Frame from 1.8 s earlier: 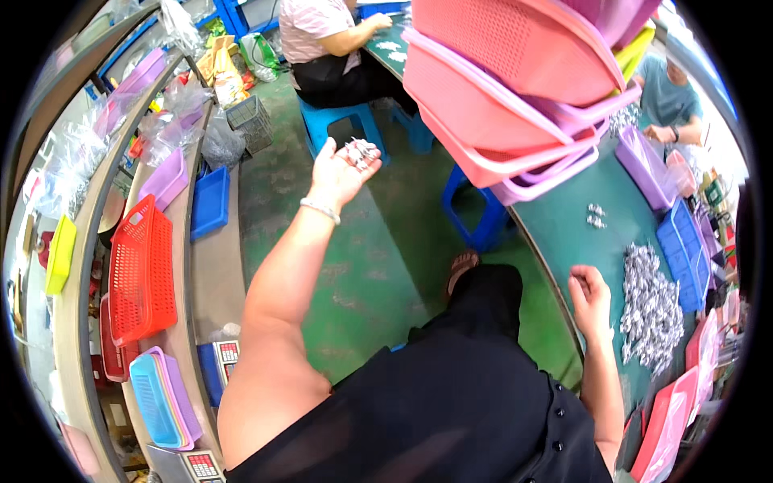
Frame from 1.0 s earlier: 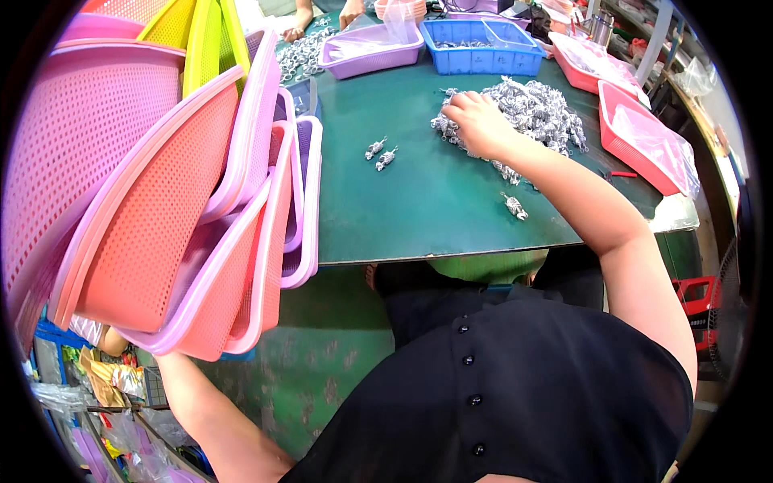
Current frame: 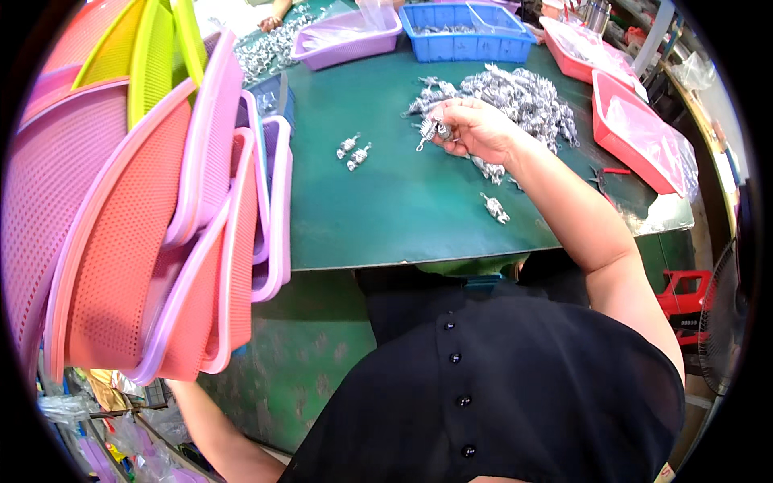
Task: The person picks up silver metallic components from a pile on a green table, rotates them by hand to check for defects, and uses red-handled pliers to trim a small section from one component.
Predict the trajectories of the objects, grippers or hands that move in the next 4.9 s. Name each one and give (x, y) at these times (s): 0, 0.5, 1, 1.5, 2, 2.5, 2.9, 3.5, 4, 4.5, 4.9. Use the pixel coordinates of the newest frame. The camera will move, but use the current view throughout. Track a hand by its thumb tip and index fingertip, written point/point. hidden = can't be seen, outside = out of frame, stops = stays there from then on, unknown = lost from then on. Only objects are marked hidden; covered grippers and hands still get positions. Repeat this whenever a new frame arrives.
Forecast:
pair of silver ribbed components: (353, 153) (353, 153) (353, 153) (353, 153) (353, 153) (353, 153) (353, 153) (353, 153) (353, 153) (352, 148) (372, 157)
silver ribbed component: (428, 129) (431, 193) (482, 170) (474, 174) (468, 201) (468, 202) (466, 202) (435, 209) (430, 204) (425, 199) (425, 199)
silver ribbed component: (443, 130) (457, 200) (519, 191) (511, 188) (500, 186) (499, 186) (496, 187) (447, 200) (440, 199) stops
left hand: (152, 338)/(159, 323) (423, 204)/(417, 182) (466, 144)/(483, 161) (461, 147)/(475, 166) (480, 173)/(483, 175) (483, 170)/(484, 177) (480, 171)/(481, 177) (437, 181)/(442, 185) (423, 175)/(416, 159) (361, 162)/(359, 145) (358, 149)/(375, 140)
right hand: (437, 115)/(433, 122) (454, 174)/(448, 185) (517, 168)/(501, 178) (516, 199)/(495, 176) (505, 201)/(487, 170) (505, 205)/(487, 171) (502, 206)/(485, 172) (483, 171)/(481, 150) (460, 128)/(456, 127) (457, 131)/(455, 120) (451, 147)/(442, 133)

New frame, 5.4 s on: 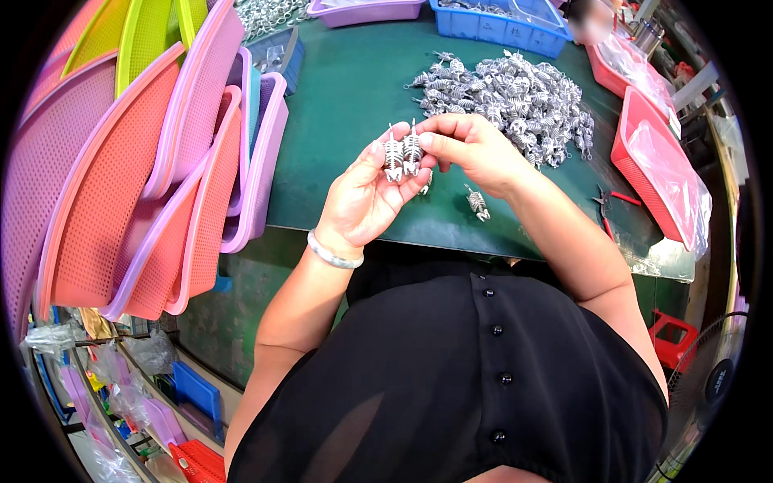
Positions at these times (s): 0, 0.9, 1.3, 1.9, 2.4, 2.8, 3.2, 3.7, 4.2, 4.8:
pair of silver ribbed components: (402, 156) (309, 237) (228, 306) (150, 261) (136, 279) (182, 312) (270, 295) (322, 253) (294, 256) (262, 291)
left hand: (373, 140)/(405, 129) (275, 232)/(306, 207) (209, 313)/(219, 293) (140, 285)/(143, 257) (129, 305)/(129, 276) (163, 325)/(174, 300) (232, 301)/(262, 276) (274, 248)/(320, 225) (252, 257)/(289, 236) (226, 296)/(255, 269)
right hand: (421, 140)/(411, 140) (322, 209)/(321, 209) (330, 206)/(328, 199) (480, 123)/(473, 123) (468, 126)/(461, 126) (486, 164)/(480, 162) (483, 207)/(482, 200) (416, 194)/(411, 174) (426, 193)/(411, 176) (428, 189)/(409, 167)

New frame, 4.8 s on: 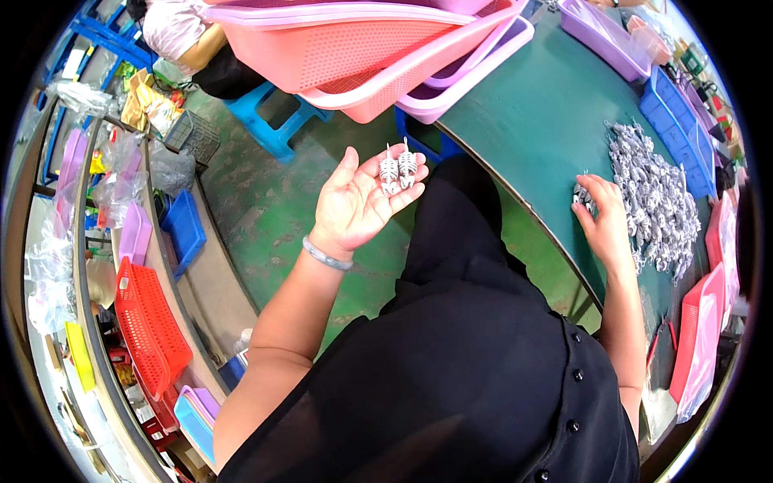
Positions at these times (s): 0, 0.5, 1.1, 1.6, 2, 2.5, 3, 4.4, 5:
pair of silver ribbed components: (397, 170) (483, 169) (578, 181) (518, 186) (257, 107) (252, 76) (249, 71) hidden hidden
silver ribbed component: hidden hidden (621, 191) (590, 200) (577, 180) (596, 204) (598, 209) (608, 252) (580, 198)
silver ribbed component: hidden hidden hidden hidden hidden hidden hidden (629, 262) (613, 241)
left hand: (351, 147)/(405, 147) (445, 134)/(496, 153) (565, 144)/(593, 166) (490, 156)/(524, 169) (227, 122)/(255, 99) (217, 101)/(248, 70) (217, 90)/(244, 63) (615, 236)/(617, 245) (580, 182)/(588, 194)
right hand: (581, 208)/(583, 180) (581, 208)/(587, 180) (643, 200)/(621, 180) (594, 219)/(599, 180) (579, 194)/(582, 166) (600, 218)/(607, 193) (602, 231)/(613, 206) (610, 287)/(644, 260) (606, 243)/(619, 227)

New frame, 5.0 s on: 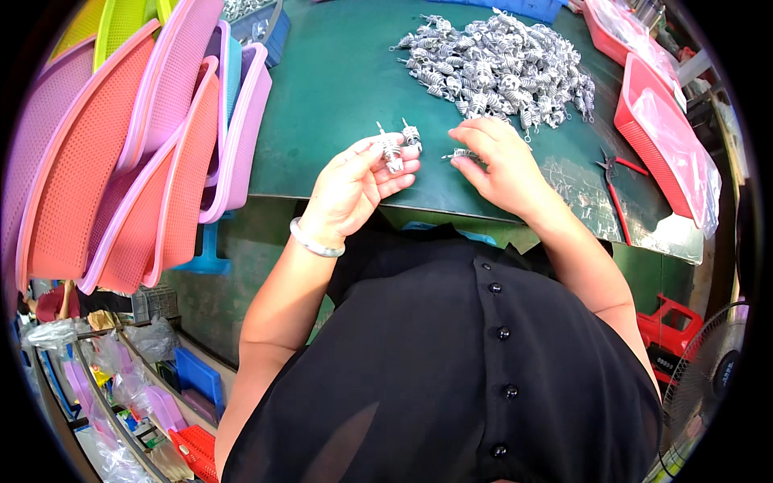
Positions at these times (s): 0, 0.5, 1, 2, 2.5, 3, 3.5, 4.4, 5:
silver ribbed component: (412, 136) (413, 139) (415, 138) (433, 141) (442, 122) (438, 122) (434, 126) (457, 143) (439, 145)
silver ribbed component: (391, 152) (377, 155) (385, 147) (407, 143) (408, 147) (387, 158) (389, 156) (352, 142) (352, 142)
silver ribbed component: (461, 155) hidden hidden (349, 159) stops
left hand: (375, 142)/(400, 139) (360, 145)/(384, 144) (366, 136)/(394, 132) (406, 144)/(421, 133) (406, 135)/(425, 130) (385, 127)/(419, 123) (374, 120)/(424, 120) (411, 156)/(406, 132) (421, 137)/(437, 136)
right hand: (459, 161)/(457, 136) (425, 158)/(419, 123) (426, 159)/(423, 123) (441, 169)/(440, 129) (455, 127)/(436, 129) (467, 121)/(437, 137) (455, 131)/(431, 128) (467, 161)/(472, 146) (449, 174)/(456, 151)

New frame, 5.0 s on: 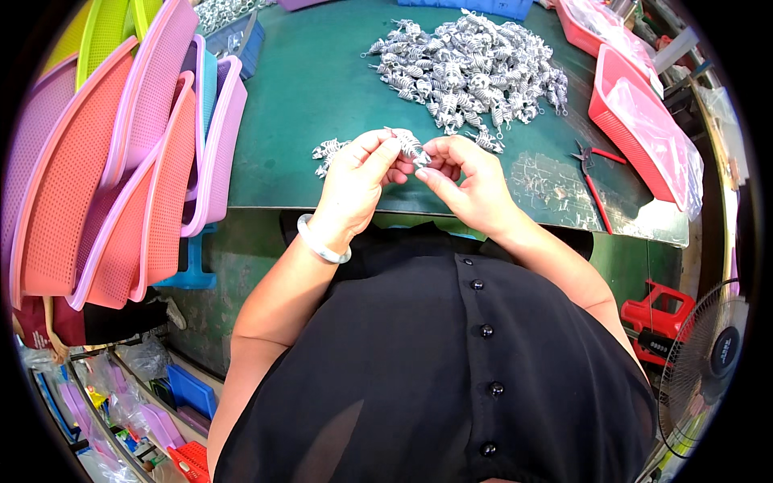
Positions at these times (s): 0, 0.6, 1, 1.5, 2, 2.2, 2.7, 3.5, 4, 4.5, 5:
red-handled pliers: (592, 170) (592, 170) (592, 170) (592, 170) (592, 170) (591, 175) (602, 171) (605, 177) (626, 171) (458, 176) (443, 174)
silver ribbed component: (411, 147) (411, 146) (413, 144) (409, 156) (425, 161) (424, 160) (416, 145) (389, 150) (378, 152) (374, 160) (376, 167)
left hand: (392, 140)/(409, 139) (394, 139)/(410, 136) (396, 141)/(412, 134) (399, 150)/(408, 138) (424, 169)/(424, 122) (426, 169)/(419, 143) (425, 153)/(420, 133) (374, 139)/(411, 138) (357, 143)/(403, 139) (373, 167)/(392, 153) (375, 175)/(389, 159)
right hand: (422, 176)/(428, 153) (428, 169)/(421, 163) (430, 167)/(422, 164) (456, 185)/(455, 168) (593, 203)/(606, 156) (596, 197)/(604, 158) (612, 190)/(609, 171) (616, 194)/(612, 180) (615, 187)/(617, 186) (476, 199)/(492, 180) (463, 199)/(477, 179)

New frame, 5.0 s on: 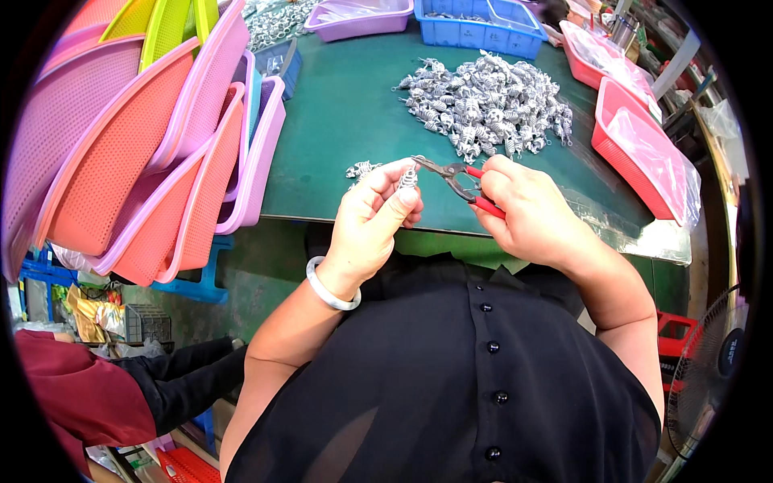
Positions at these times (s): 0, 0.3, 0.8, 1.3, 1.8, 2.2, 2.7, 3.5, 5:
red-handled pliers: (465, 186) (461, 189) (458, 196) (462, 175) (456, 188) (450, 191) (459, 190) (463, 205) (576, 191)
silver ribbed component: (408, 181) (409, 186) (403, 193) (387, 187) (384, 187) (392, 182) (408, 187) (410, 199) (411, 174)
left hand: (409, 186)/(419, 176) (413, 194)/(426, 190) (407, 200)/(420, 197) (379, 180)/(404, 174) (364, 178)/(408, 176) (380, 178)/(408, 172) (412, 194)/(421, 178) (413, 208)/(407, 199) (398, 163)/(434, 161)
right hand: (480, 212)/(492, 195) (480, 215)/(489, 200) (474, 217)/(494, 216) (470, 201)/(488, 196) (470, 219)/(482, 201) (466, 219)/(474, 193) (468, 215)/(487, 209) (466, 227)/(483, 222) (566, 209)/(577, 195)

